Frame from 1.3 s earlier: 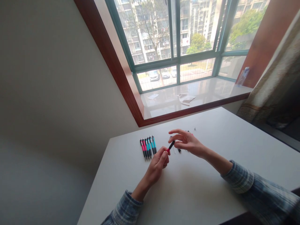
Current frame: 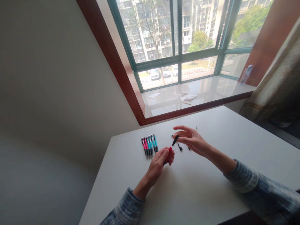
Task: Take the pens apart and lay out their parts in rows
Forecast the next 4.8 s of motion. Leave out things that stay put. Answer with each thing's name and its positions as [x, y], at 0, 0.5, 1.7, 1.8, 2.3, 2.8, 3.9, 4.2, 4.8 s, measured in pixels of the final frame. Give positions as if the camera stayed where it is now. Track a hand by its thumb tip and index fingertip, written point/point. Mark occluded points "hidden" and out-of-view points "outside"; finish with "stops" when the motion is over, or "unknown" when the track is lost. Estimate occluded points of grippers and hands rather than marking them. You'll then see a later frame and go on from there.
pink pen barrel: [169, 153] [172, 159] [172, 159] [172, 159] [168, 150] [169, 150] [168, 153] [169, 153] [171, 154]
black pen grip section: [175, 140] [194, 121] [199, 132] [199, 132] stops
left hand: [169, 149]/[174, 156] [172, 158]/[174, 160] [174, 159]/[174, 159] [174, 159]/[174, 159] [168, 149]/[171, 147] [169, 149]/[173, 145] [169, 152]/[172, 149] [170, 153]/[173, 150] [171, 153]/[175, 151]
right hand: [178, 140]/[173, 130] [195, 119]/[194, 114] [197, 129]/[196, 125] [197, 129]/[197, 125] [179, 135]/[177, 132] [174, 142]/[173, 142] [201, 124]/[199, 125] [201, 124]/[199, 124] [196, 132]/[196, 134]

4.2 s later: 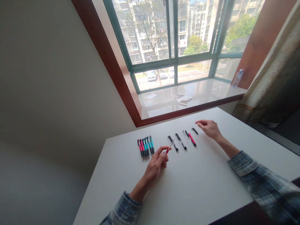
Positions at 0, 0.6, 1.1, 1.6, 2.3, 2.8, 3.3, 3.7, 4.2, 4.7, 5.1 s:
pink pen barrel: [167, 152] [168, 153] [168, 153] [166, 150] [161, 153] [165, 154] [161, 150] [163, 148] [163, 150] [169, 147] [178, 141]
thin ink refill: [172, 143] [173, 144] [173, 144] [169, 142] [178, 140] [174, 144] [183, 124] [197, 136] [200, 136] stops
left hand: [167, 152]/[171, 150] [169, 152]/[173, 150] [169, 152]/[173, 150] [165, 149]/[169, 147] [168, 150]/[167, 156] [173, 152]/[173, 158] [167, 148]/[170, 150] [166, 148]/[170, 149] [169, 147]/[169, 148] [162, 141]/[160, 141] [174, 148]/[171, 147]
right hand: [198, 124]/[196, 124] [193, 131]/[193, 133] [194, 131]/[194, 132] [181, 138]/[180, 134] [182, 130]/[182, 132] [174, 140]/[174, 140] [184, 132]/[182, 130] [200, 137]/[199, 137] [200, 134]/[199, 136] [174, 153]/[176, 151] [184, 136]/[183, 133]

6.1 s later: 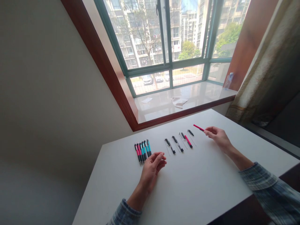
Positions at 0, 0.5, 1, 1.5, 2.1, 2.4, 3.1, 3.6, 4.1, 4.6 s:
pink pen barrel: [200, 129] [178, 152] [173, 157] [203, 131] [199, 134] [198, 135] [197, 137] stops
left hand: [164, 154]/[164, 155] [163, 154]/[164, 155] [164, 155]/[165, 156] [171, 157]/[169, 157] [172, 156]/[172, 157] [171, 156]/[171, 157] [172, 158]/[172, 158] [174, 161]/[174, 163] [171, 159]/[171, 155] [172, 161]/[173, 159]
right hand: [204, 131]/[205, 131] [184, 151]/[183, 149] [181, 155]/[178, 157] [207, 134]/[206, 134] [203, 136]/[201, 136] [202, 138]/[200, 138] [199, 137]/[198, 138] [175, 163]/[173, 164] [192, 132]/[192, 133] [194, 135]/[193, 135]

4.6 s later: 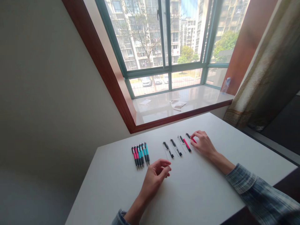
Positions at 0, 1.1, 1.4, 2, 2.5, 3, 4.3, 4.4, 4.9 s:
pink pen barrel: [134, 156] [129, 160] [126, 167] [129, 158] [155, 164] [155, 165] [155, 164] [155, 165] [148, 161]
black pen grip section: [136, 162] [132, 168] [130, 172] [147, 165] [162, 160] [162, 160] [160, 159] [160, 159] [150, 154]
small silver pen tip: hidden hidden hidden hidden hidden hidden [163, 154] [164, 148] [175, 145]
left hand: [171, 167]/[172, 166] [130, 160]/[128, 156] [128, 164]/[133, 164] [135, 156]/[138, 154] [160, 165]/[164, 158] [159, 164]/[163, 158] [159, 163]/[161, 161] [159, 163]/[162, 163] [151, 157]/[153, 163]
right hand: [192, 139]/[192, 140] [169, 139]/[169, 141] [173, 138]/[173, 139] [166, 148]/[175, 151] [163, 153]/[176, 159] [162, 155]/[172, 160] [164, 154]/[164, 154] [166, 151]/[165, 151] [177, 146]/[175, 145]

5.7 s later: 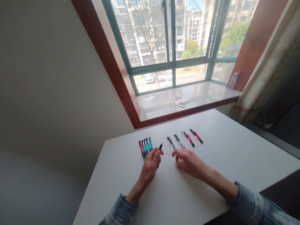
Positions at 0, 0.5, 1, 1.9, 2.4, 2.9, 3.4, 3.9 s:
pink pen barrel: [158, 153] [157, 153] [159, 151] [160, 154] [164, 155] [165, 154] [161, 155] [161, 155]
black pen grip section: [160, 147] [159, 148] [161, 146] [165, 149] [168, 151] [168, 149] [164, 149] [164, 148]
small silver pen tip: [194, 131] [194, 127] [195, 123] stops
left hand: [160, 150]/[163, 155] [158, 151]/[161, 157] [160, 148]/[163, 154] [164, 153]/[164, 160] [167, 155]/[166, 161] [167, 153]/[167, 162] [162, 154]/[163, 161] [162, 153]/[164, 161]
right hand: [181, 162]/[173, 159] [191, 129]/[189, 127] [196, 125]/[194, 123] [163, 145]/[176, 150] [167, 147]/[178, 151] [171, 150]/[171, 150] [196, 125]/[195, 122] [195, 127]/[194, 126]

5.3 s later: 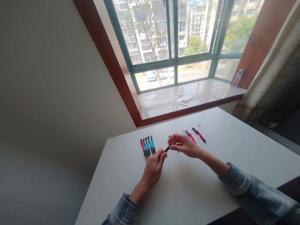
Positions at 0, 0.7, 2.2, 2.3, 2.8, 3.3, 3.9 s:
black pen grip section: [167, 149] [169, 148] [208, 127] [208, 127] [205, 126] [205, 127] [203, 128]
left hand: [166, 153]/[166, 160] [166, 153]/[167, 160] [159, 150]/[160, 157] [160, 150]/[161, 157] [164, 150]/[164, 158] [164, 150]/[165, 159] [165, 153]/[165, 161]
right hand: [170, 149]/[169, 144] [171, 148]/[168, 143] [212, 129]/[211, 127] [211, 130]/[209, 128] [207, 129]/[206, 127] [206, 130]/[205, 127] [175, 151]/[172, 143]

